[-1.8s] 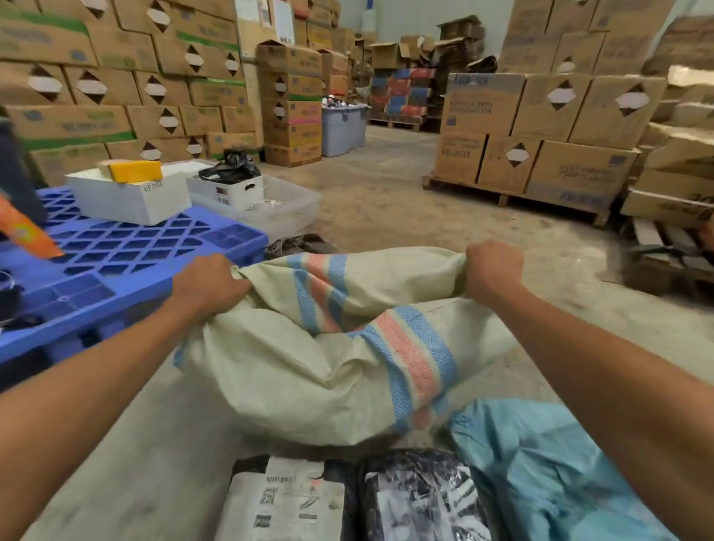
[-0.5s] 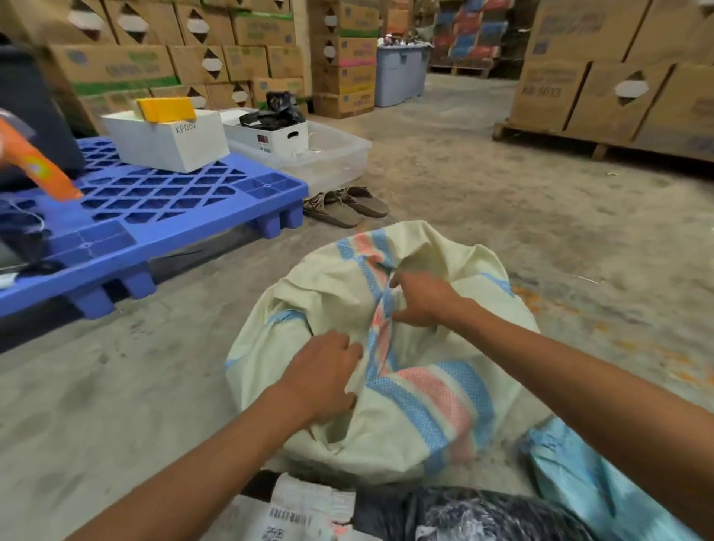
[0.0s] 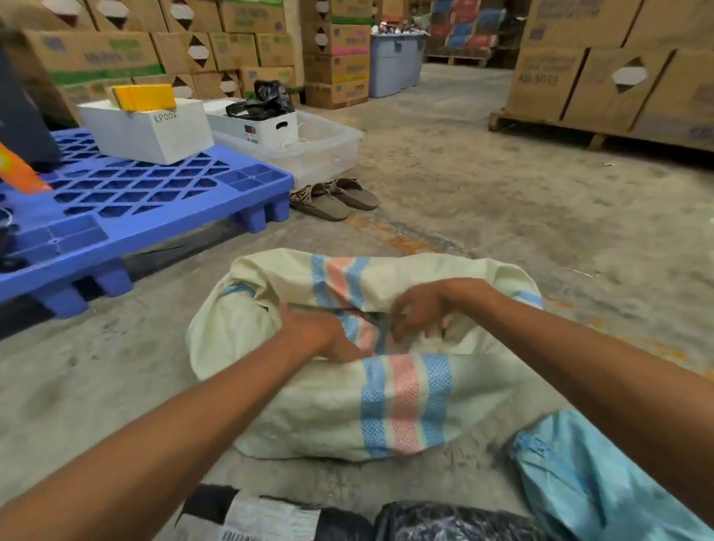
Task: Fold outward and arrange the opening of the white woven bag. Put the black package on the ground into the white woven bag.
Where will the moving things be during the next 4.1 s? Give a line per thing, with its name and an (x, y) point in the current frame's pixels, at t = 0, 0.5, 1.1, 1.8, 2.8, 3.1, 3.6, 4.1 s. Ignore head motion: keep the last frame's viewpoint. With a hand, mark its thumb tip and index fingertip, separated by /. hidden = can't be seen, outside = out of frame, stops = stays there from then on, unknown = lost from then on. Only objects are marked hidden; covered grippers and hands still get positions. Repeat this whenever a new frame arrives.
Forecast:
white woven bag with stripes: (363, 357) (376, 342) (372, 359) stops
flat black package with white label: (273, 522) (273, 522) (273, 522) outside (326, 316) (350, 280) (319, 311) (266, 380)
flat glossy black package: (457, 524) (457, 524) (457, 524) (453, 533) (487, 297) (433, 276) (436, 316) (437, 308)
left hand: (375, 356)/(336, 320) (334, 387)/(307, 315) (294, 403)/(250, 356) outside (324, 305)/(318, 316) (325, 269)/(339, 280) (311, 299)/(270, 307) (323, 323)/(305, 330)
right hand: (390, 342)/(400, 330) (417, 338)/(423, 284) (459, 409)/(478, 353) outside (502, 322)/(495, 335) (450, 270)/(442, 288) (442, 306)/(482, 303) (491, 356)/(508, 331)

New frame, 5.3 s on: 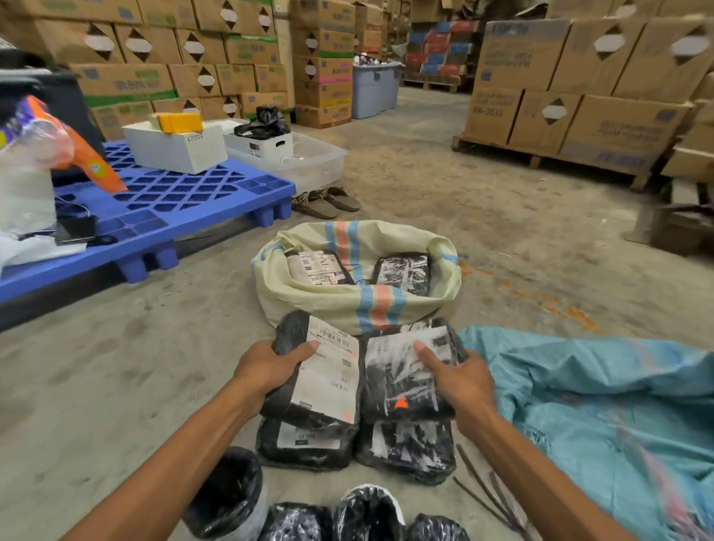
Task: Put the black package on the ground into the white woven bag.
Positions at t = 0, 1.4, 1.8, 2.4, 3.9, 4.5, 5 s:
flat black package with long white label: (316, 370) (326, 293) (325, 296) (324, 290) stops
flat black package with orange mark: (408, 370) (397, 297) (391, 299) stops
flat black package with white label: (306, 443) (306, 443) (306, 443) (307, 413) (316, 259) (323, 253) (319, 254)
flat glossy black package: (407, 448) (407, 448) (407, 448) (401, 419) (386, 265) (376, 259) (381, 260)
left hand: (317, 343)/(303, 357) (324, 267)/(304, 277) (321, 296)/(292, 283) (307, 386)/(290, 385) (311, 235)/(310, 245) (309, 237)/(293, 242) (208, 398)/(246, 363)
right hand: (410, 338)/(438, 355) (406, 270)/(411, 276) (405, 283)/(428, 289) (435, 380)/(457, 393) (395, 247)/(394, 253) (398, 243)/(409, 252) (380, 410)/(357, 369)

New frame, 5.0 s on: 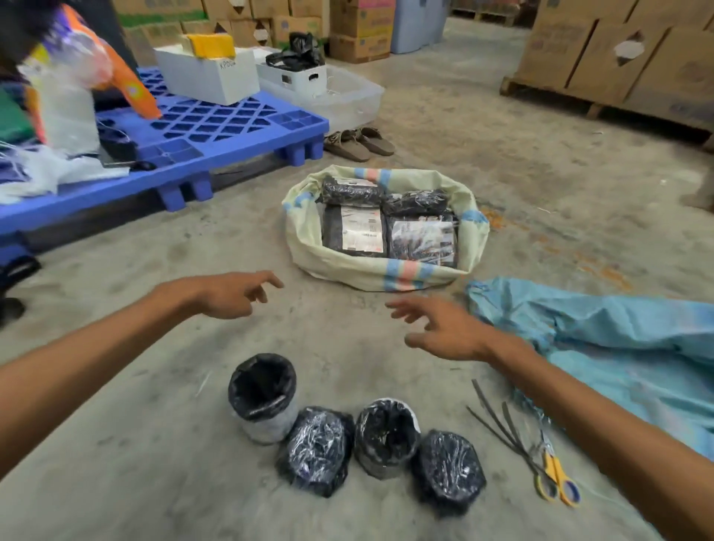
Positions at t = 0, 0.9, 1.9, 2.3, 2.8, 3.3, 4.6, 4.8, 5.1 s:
cylindrical black package with wide white label: (264, 398) (321, 282) (363, 278) (366, 273) (365, 265) (364, 251) stops
cylindrical black package with narrow white label: (387, 437) (425, 288) (398, 286) (401, 286) (411, 279) stops
small round black package: (317, 450) (317, 450) (317, 450) (317, 450) (317, 450) (329, 444) (372, 219) stops
small round black package: (448, 471) (448, 471) (448, 471) (448, 471) (448, 471) (430, 478) (401, 227) (408, 228) (408, 228)
left hand: (245, 314)/(279, 288) (345, 287)/(328, 266) (358, 295)/(364, 253) (367, 289)/(364, 246) (372, 281)/(360, 236) (334, 520)/(340, 408) (380, 246)/(371, 199) (360, 214)/(341, 191) (305, 263)/(300, 277)
right hand: (405, 340)/(386, 302) (417, 279)/(434, 258) (396, 303)/(389, 258) (393, 304)/(397, 256) (410, 289)/(423, 247) outside/(417, 447) (390, 257)/(400, 208) (409, 232)/(429, 205) (468, 274)/(472, 284)

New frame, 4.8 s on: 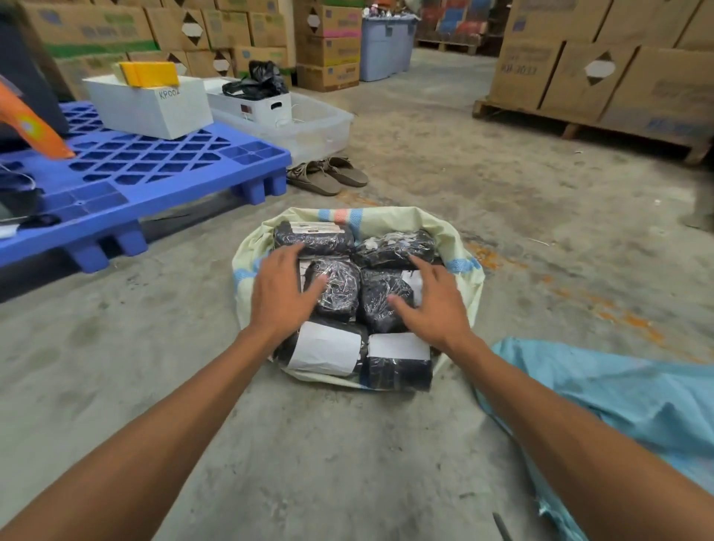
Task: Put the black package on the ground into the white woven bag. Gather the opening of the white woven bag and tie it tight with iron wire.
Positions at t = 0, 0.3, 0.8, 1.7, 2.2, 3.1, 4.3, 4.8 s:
white woven bag with stripes: (357, 296) (358, 296) (357, 297) (359, 336) (361, 332) (365, 334) (371, 368) (360, 361)
left hand: (323, 277)/(297, 246) (255, 342)/(250, 358) (264, 336)/(274, 350) (239, 297)/(235, 306) (223, 294)/(260, 323) (266, 356)/(267, 355) (213, 247)/(222, 305) (264, 223)/(271, 235)
right hand: (390, 295)/(414, 257) (471, 343)/(476, 353) (437, 362)/(438, 378) (517, 330)/(513, 336) (483, 336)/(495, 351) (494, 379)/(499, 381) (511, 261)/(522, 296) (471, 214)/(473, 228)

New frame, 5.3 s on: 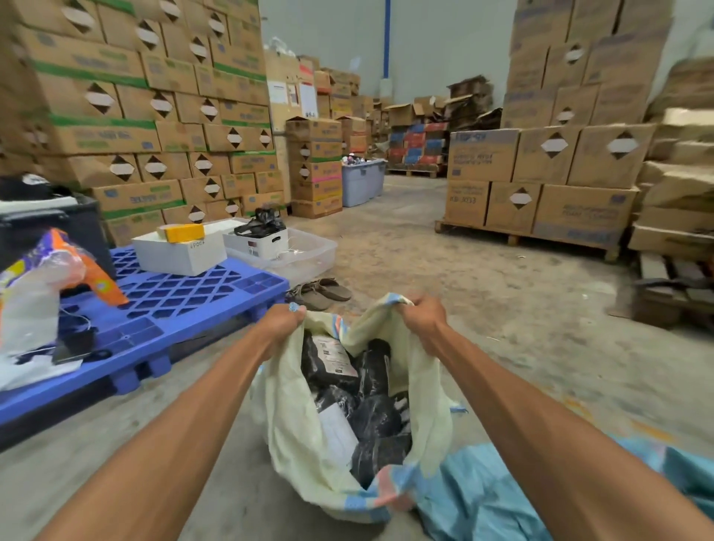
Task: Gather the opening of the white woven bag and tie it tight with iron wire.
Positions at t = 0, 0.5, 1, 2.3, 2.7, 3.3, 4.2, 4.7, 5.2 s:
white woven bag with stripes: (357, 418) (354, 451) (355, 458) (340, 462) (343, 458) (348, 413) (330, 247) (328, 239) (326, 231)
left hand: (306, 302)/(304, 317) (278, 339)/(304, 370) (284, 405)/(275, 420) (230, 287)/(263, 321) unknown
right hand: (395, 303)/(396, 309) (377, 346)/(384, 356) (432, 417)/(440, 439) (429, 326)/(421, 345) (416, 396)/(420, 426) (422, 262)/(416, 263) outside unknown

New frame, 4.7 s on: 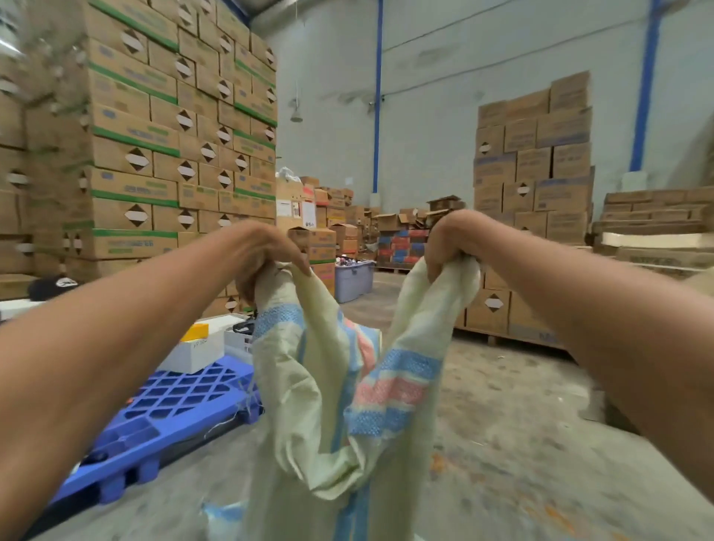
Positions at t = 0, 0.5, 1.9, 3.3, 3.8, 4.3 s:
white woven bag with stripes: (338, 379) (337, 374) (329, 422) (354, 451) (360, 432) (365, 418)

